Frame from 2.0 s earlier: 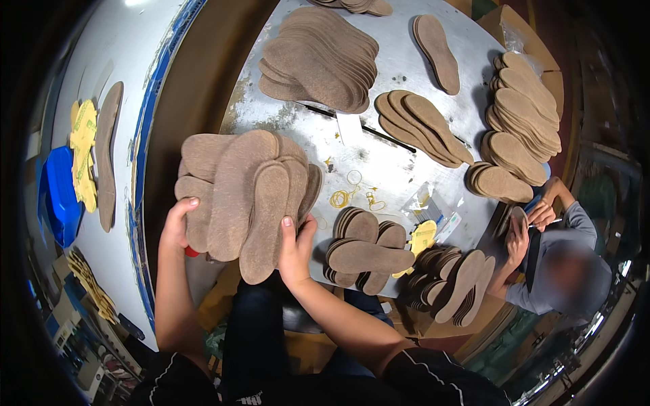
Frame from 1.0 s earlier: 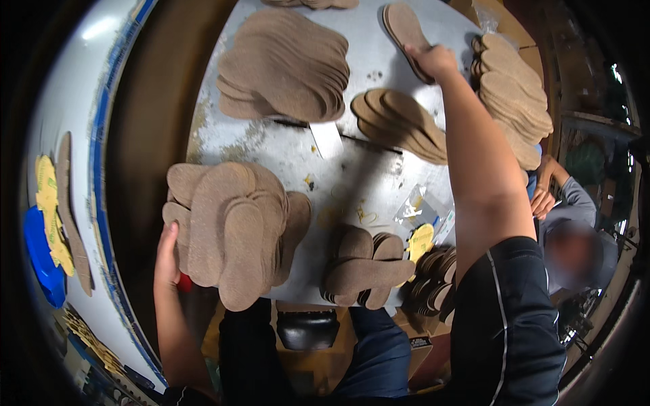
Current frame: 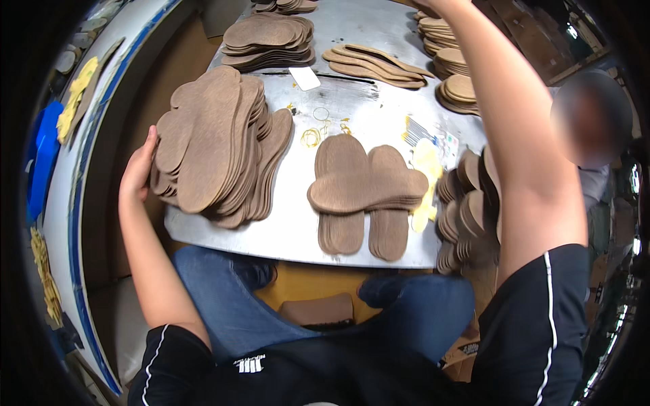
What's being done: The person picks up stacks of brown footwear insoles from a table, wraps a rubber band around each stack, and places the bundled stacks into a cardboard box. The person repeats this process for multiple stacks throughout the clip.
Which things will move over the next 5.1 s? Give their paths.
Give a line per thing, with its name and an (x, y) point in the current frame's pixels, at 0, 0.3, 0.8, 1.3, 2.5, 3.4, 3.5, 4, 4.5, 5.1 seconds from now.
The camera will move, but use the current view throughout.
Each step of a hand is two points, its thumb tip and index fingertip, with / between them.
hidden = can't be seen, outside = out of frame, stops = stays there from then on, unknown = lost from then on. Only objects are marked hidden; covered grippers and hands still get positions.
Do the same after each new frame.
stack of brown insoles: (372, 50) (383, 86) (345, 204) (307, 200) (342, 219) (315, 199) (290, 186) (229, 139) (269, 152) (345, 211)
thin stack of brown insoles: (368, 190) (368, 190) (368, 190) (356, 174) (360, 191) hidden hidden hidden hidden hidden
yellow rubber band: hidden hidden hidden hidden hidden hidden hidden hidden (347, 132) (348, 264)
left hand: (154, 126)/(170, 141) (152, 135)/(157, 108) (362, 197)/(360, 181) (317, 182)/(325, 175) (365, 244)/(356, 178) (316, 204)/(332, 189) (289, 187)/(302, 173) (226, 146)/(235, 127) (272, 159)/(279, 137) (355, 218)/(350, 195)
right hand: outside (397, 119)/(364, 118) (365, 209)/(359, 203) (374, 216)/(373, 169) (360, 219)/(336, 206) (348, 191)/(352, 185) (372, 150)/(371, 149) (315, 134)/(314, 134) (349, 130)/(349, 131) (350, 283)/(356, 282)

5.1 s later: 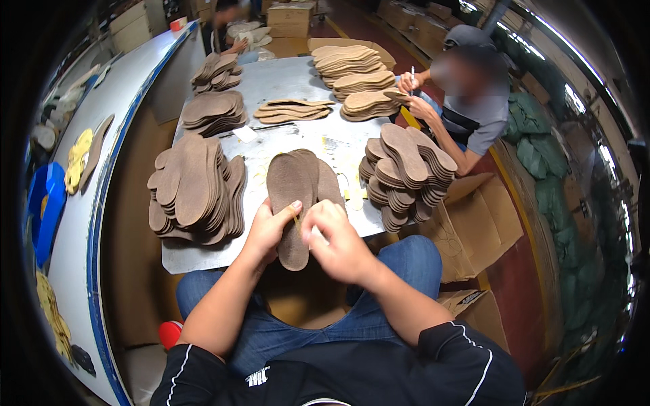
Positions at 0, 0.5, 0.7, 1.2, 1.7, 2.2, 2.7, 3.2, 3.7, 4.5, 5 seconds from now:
stack of brown insoles: (292, 203) (333, 245) (315, 270) (387, 281) (385, 300) (380, 264) (474, 334) (451, 343) hidden hidden hidden
stack of brown insoles: (296, 203) (296, 203) (296, 203) (296, 203) (296, 203) (296, 203) (296, 203) (296, 203) (296, 203) (296, 193) (200, 160)
yellow rubber band: (297, 216) (379, 257) (376, 264) (463, 299) (411, 267) (380, 281) (472, 339) hidden hidden hidden hidden
left hand: (299, 203)/(294, 195) (311, 252)/(319, 216) (328, 257)/(342, 243) (355, 285)/(375, 259) (363, 298)/(379, 270) (380, 258)/(387, 255) (400, 273)/(389, 253) (329, 240)/(329, 224) (230, 151)/(237, 146) (296, 195)/(300, 194) (204, 168)/(218, 151)
right hand: (302, 228)/(307, 230) (408, 218)/(399, 220) (409, 242)/(404, 239) (464, 314)/(471, 288) (446, 265)/(445, 254) (440, 284)/(430, 276) (478, 332)/(467, 326) (441, 330)/(461, 330) (455, 243)/(466, 226) (332, 192)/(346, 168) (271, 189)/(268, 187)

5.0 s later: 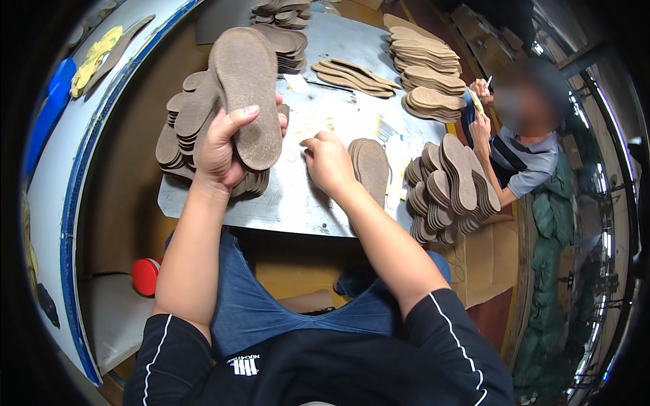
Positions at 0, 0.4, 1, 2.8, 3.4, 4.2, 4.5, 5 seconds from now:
stack of brown insoles: (249, 96) (260, 97) (350, 168) (142, 107) (163, 110) (262, 120) (333, 177) (334, 190)
thin stack of brown insoles: (228, 117) (228, 117) (228, 117) (223, 117) (323, 151) (362, 170) (330, 265) hidden
yellow rubber band: hidden (303, 139) (352, 172) hidden hidden hidden hidden hidden
left hand: (252, 108)/(273, 92) (276, 105)/(282, 97) (361, 211)/(353, 166) (167, 105)/(169, 93) (184, 105)/(183, 91) (280, 137)/(283, 122) (331, 179)/(337, 175) (328, 190)/(346, 188)
right hand: (309, 154)/(306, 150) (307, 142)/(308, 141) (361, 161)/(358, 164) (243, 112)/(258, 121) (322, 144)/(337, 142) (365, 173)/(377, 167) (363, 228)/(366, 221) (367, 186)/(379, 180)

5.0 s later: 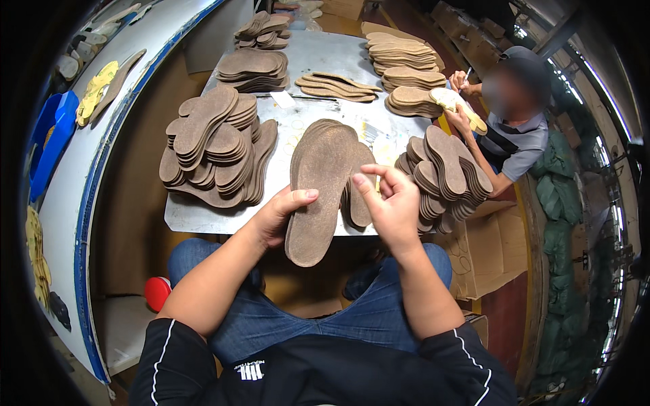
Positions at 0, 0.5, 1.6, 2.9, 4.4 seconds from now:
stack of brown insoles: (319, 189) (329, 194) (328, 209) (317, 193) (378, 255)
yellow rubber band: hidden (361, 202) (350, 211) (298, 246) (378, 270)
left hand: (312, 189)/(333, 187) (338, 200)/(335, 183) (351, 219)/(343, 193) (328, 197)/(315, 178) (350, 246)/(363, 218)
right hand: (350, 182)/(361, 175) (341, 198)/(351, 192) (354, 205)/(351, 196) (317, 283)/(308, 269) (383, 285)/(397, 259)

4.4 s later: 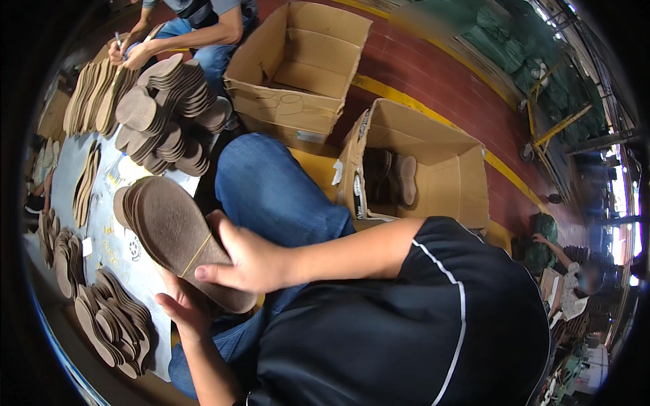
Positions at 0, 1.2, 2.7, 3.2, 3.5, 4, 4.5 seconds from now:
stack of brown insoles: (188, 244) (422, 183) hidden hidden hidden hidden hidden
stack of brown insoles: (107, 233) (107, 233) (136, 259) (111, 284) (114, 294) (114, 272) (137, 292)
thin stack of brown insoles: (96, 327) (96, 327) (96, 327) (96, 327) (96, 327) (100, 328) (73, 322)
left hand: (149, 297)/(157, 239) (113, 262)/(107, 248) (129, 254)/(138, 249) (100, 282)/(109, 253) (100, 282)/(105, 268) (121, 255)/(128, 247) (103, 280)/(112, 264)
right hand: (197, 274)/(199, 222) (426, 137)/(434, 141) (166, 245)/(147, 236) (127, 279)/(128, 276) (97, 296)/(91, 277) (104, 338)/(98, 305) (75, 314)/(76, 305)

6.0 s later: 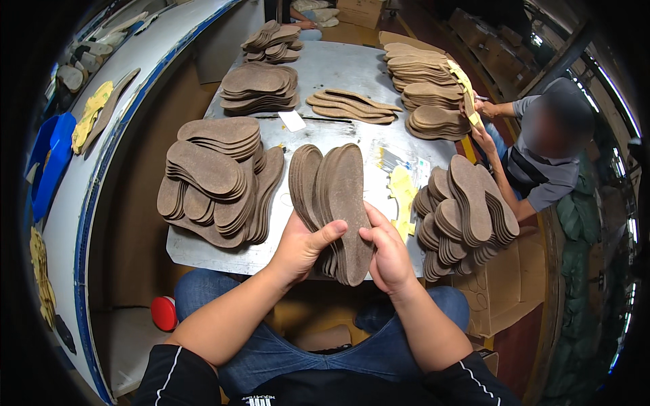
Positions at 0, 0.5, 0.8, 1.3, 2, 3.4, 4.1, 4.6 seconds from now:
stack of brown insoles: (323, 211) (322, 214) (302, 211) (248, 179) (271, 183) (355, 245) (352, 279) (467, 388)
thin stack of brown insoles: (345, 208) (334, 216) hidden hidden hidden hidden hidden hidden
yellow rubber band: hidden hidden hidden hidden hidden (349, 240) (348, 284) (453, 399)
left hand: (342, 220)/(333, 191) (328, 218)/(333, 207) (299, 198)/(312, 201) (234, 164)/(257, 169) (269, 172)/(274, 169) (325, 252)/(339, 226) (356, 263)/(357, 256) (390, 320)/(403, 281)
right hand: (362, 231)/(352, 199) (335, 238)/(340, 203) (302, 244)/(332, 195) (317, 193)/(315, 189) (300, 188)/(301, 188) (432, 244)/(437, 232) (389, 330)/(389, 311) (466, 397)/(463, 380)

